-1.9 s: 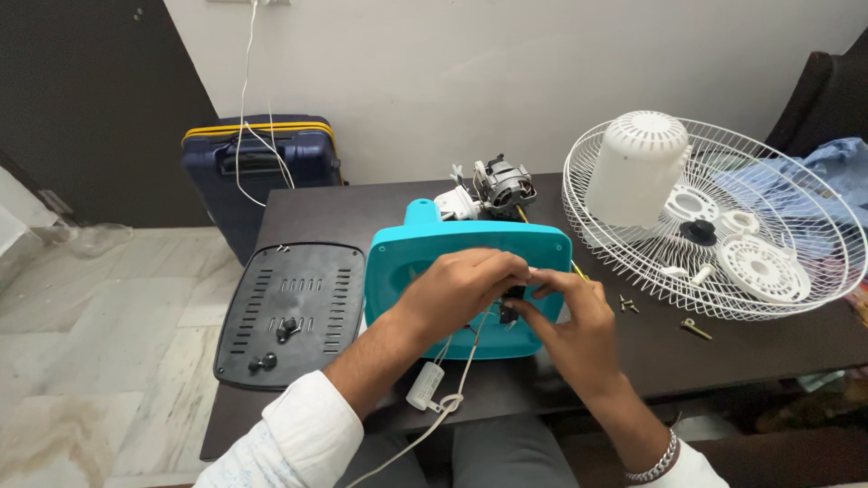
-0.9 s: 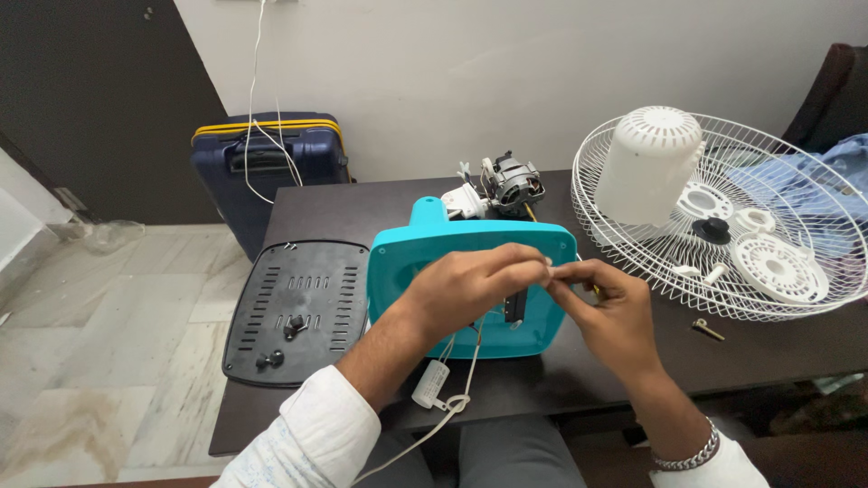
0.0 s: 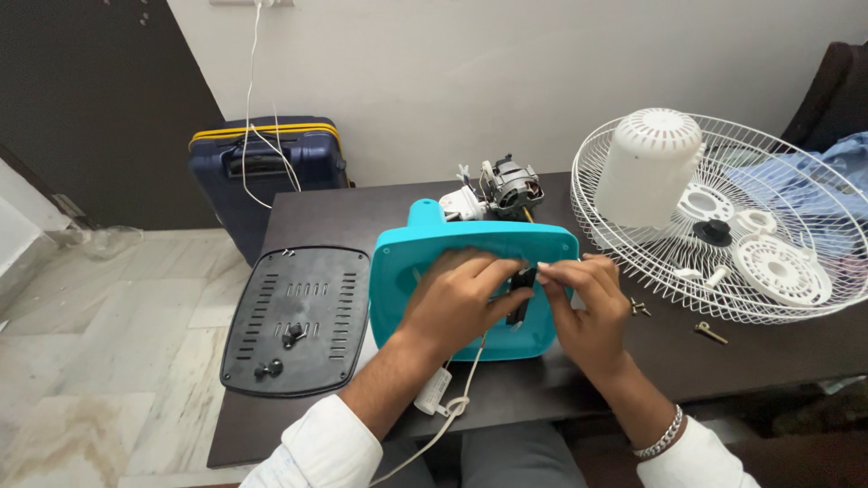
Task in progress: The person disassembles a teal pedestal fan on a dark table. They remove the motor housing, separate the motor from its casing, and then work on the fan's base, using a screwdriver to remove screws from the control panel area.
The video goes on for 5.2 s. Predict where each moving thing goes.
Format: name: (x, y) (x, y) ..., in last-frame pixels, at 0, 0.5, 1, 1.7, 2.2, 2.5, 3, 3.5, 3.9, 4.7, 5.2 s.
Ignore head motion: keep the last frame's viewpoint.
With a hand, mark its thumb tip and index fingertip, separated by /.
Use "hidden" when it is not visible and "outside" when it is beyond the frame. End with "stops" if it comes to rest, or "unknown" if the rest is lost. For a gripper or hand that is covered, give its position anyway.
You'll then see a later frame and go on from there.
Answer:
teal fan base: (473, 289) (472, 278) (469, 275) stops
yellow screwdriver: (592, 284) (592, 284) (592, 284) (592, 284) (592, 284) (592, 284) (592, 284) (592, 284) (592, 284) (597, 285) (632, 286)
small metal screw: (538, 268) (529, 238) (528, 253) (521, 253) (523, 252) (525, 252) (528, 253) (526, 253) (524, 251) hidden hidden
left hand: (527, 294)/(518, 265) (524, 284)/(517, 252) (517, 281)/(513, 246) (517, 279)/(516, 246) (517, 278)/(517, 249) (518, 274)/(520, 247) (517, 262)/(524, 247) (517, 261)/(525, 245) (515, 262)/(522, 246) (520, 259)/(524, 242) (521, 257)/(524, 243)
right hand: (540, 275)/(544, 267) (530, 243)/(538, 241) (531, 261)/(542, 260) (521, 264)/(530, 263) (523, 264)/(531, 260) (523, 266)/(533, 262) (524, 267)/(532, 261) (525, 268)/(531, 260) (580, 242)/(589, 234) (588, 293)/(598, 272) (613, 269)/(611, 254)

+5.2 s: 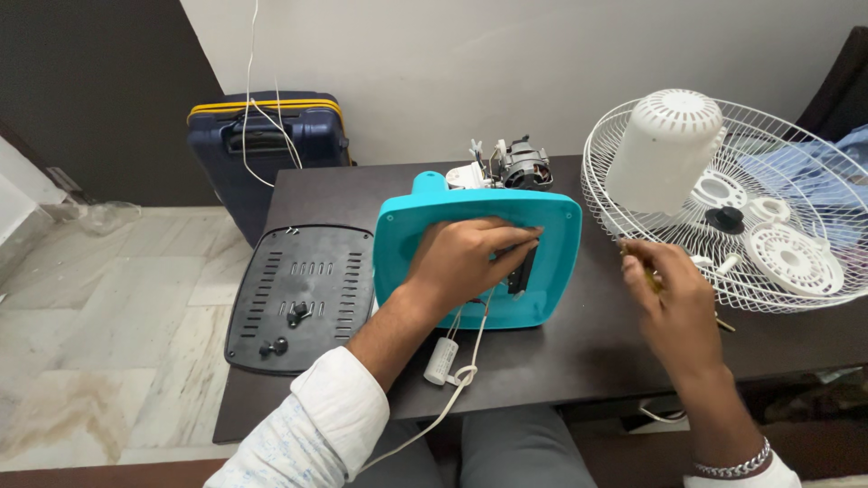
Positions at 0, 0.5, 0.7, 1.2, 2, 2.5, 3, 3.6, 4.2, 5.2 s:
yellow screwdriver: (651, 279) (543, 278) (541, 281) (540, 294) (580, 291) (577, 289) (579, 290) (573, 279) (560, 285) (555, 290)
right hand: (626, 261)/(624, 246) (541, 292)/(539, 272) (536, 292)/(551, 275) (523, 310)/(539, 294) (561, 299)/(603, 296) (552, 299)/(592, 290) (553, 300)/(588, 287) (563, 305)/(584, 284) (553, 321)/(569, 299) (543, 330)/(556, 328)

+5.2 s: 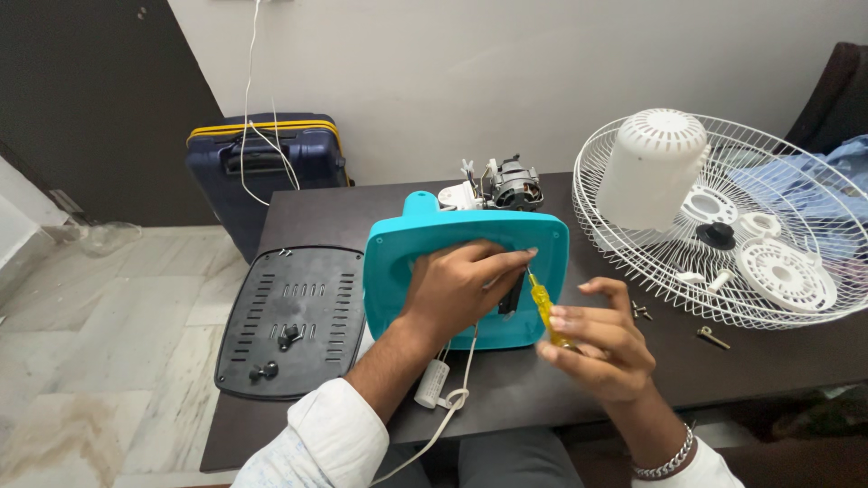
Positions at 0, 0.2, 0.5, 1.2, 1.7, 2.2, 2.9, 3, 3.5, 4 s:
right hand: (537, 349)/(549, 347) (546, 342)/(557, 332) (540, 342)/(546, 341) (547, 336)/(552, 341) (535, 342)/(543, 340) (534, 342)/(541, 347) (512, 361)/(538, 357) (517, 354)/(534, 358) (518, 357)/(526, 360) (531, 343)/(539, 346)

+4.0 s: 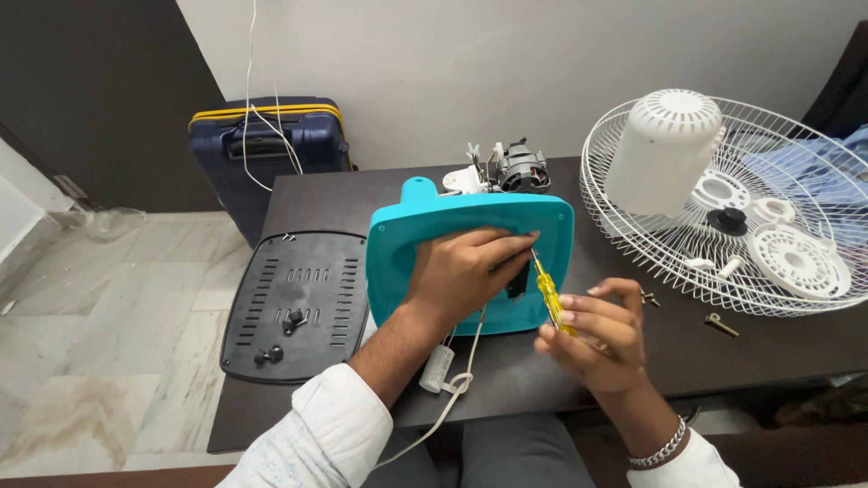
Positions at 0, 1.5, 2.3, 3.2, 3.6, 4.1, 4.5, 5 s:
yellow screwdriver: (549, 294) (552, 294) (547, 289) (530, 295) (536, 292) (541, 294) stops
right hand: (533, 329)/(541, 332) (544, 332)/(553, 337) (556, 326)/(556, 324) (522, 342)/(532, 337) (532, 337)/(543, 331) (545, 324)/(557, 323) stops

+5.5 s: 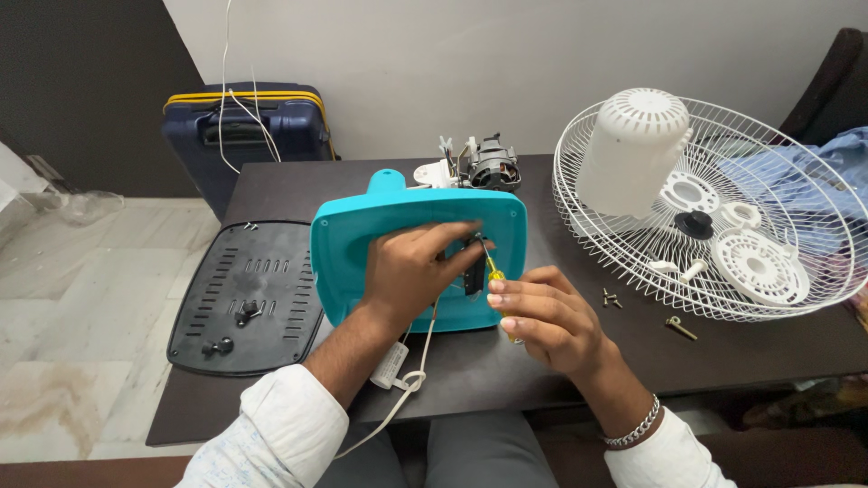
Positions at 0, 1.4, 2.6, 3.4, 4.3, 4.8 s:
right hand: (500, 324)/(509, 321) (521, 309)/(541, 306) (514, 307)/(519, 315) (489, 315)/(493, 320) (484, 315)/(495, 318) (491, 322)/(490, 326)

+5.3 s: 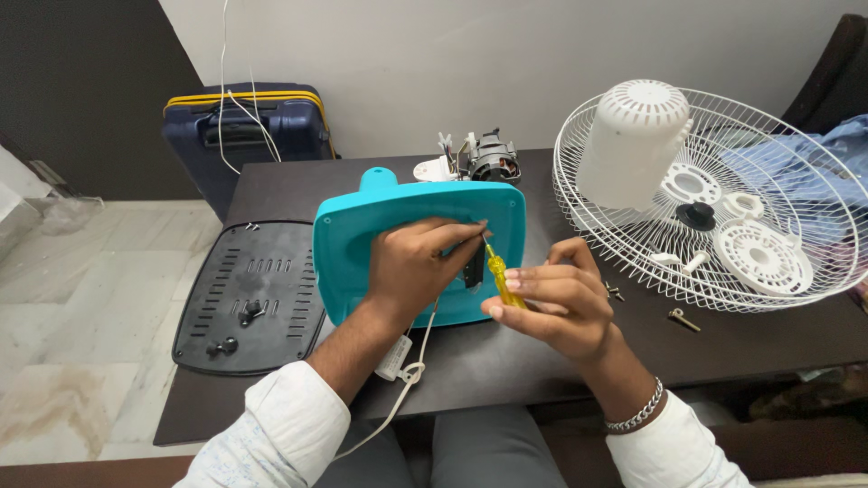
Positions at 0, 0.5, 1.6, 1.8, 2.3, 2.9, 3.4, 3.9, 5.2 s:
yellow screwdriver: (502, 278) (503, 276) (508, 271) (511, 270) (511, 267) (502, 264) (501, 262) (521, 262) (498, 262)
left hand: (483, 238)/(480, 225) (480, 235)/(474, 203) (482, 235)/(473, 217) stops
right hand: (484, 311)/(493, 312) (494, 313)/(495, 314) (504, 308)/(503, 307) (498, 297)/(509, 294) (497, 304)/(516, 281) (499, 305)/(498, 298) (489, 294)/(504, 288) (500, 287)/(512, 275) (495, 286)/(498, 284)

